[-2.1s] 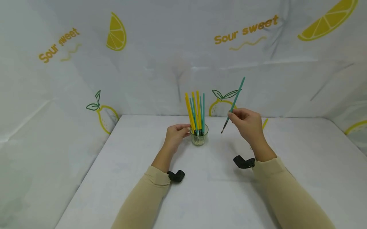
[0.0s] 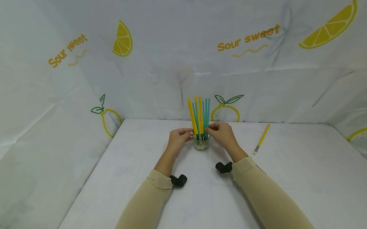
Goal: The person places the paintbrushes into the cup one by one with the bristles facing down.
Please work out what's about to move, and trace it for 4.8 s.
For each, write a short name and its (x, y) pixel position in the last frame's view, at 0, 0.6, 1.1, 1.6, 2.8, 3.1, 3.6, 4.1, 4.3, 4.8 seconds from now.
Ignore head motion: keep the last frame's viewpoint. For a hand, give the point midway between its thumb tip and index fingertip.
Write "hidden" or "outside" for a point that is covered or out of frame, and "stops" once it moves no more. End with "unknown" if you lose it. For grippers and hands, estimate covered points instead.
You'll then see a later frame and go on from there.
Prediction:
yellow paintbrush: (261, 139) (261, 139) (261, 139) (260, 140) (261, 141) (258, 133) (244, 115) (220, 106) (211, 108) (203, 121)
right hand: (210, 129) (225, 124) (258, 126) (270, 139) (269, 142) (265, 135) (251, 115) (231, 107) (224, 107) (213, 120)

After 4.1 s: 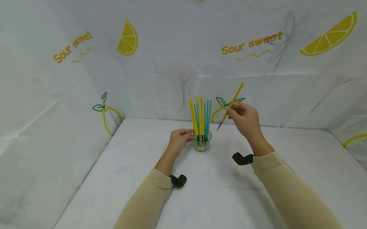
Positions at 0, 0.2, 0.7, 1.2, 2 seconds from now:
yellow paintbrush: (231, 106) (223, 107) (212, 120) (205, 124) (204, 124)
right hand: (233, 109) (226, 109) (215, 121) (210, 128) (210, 129)

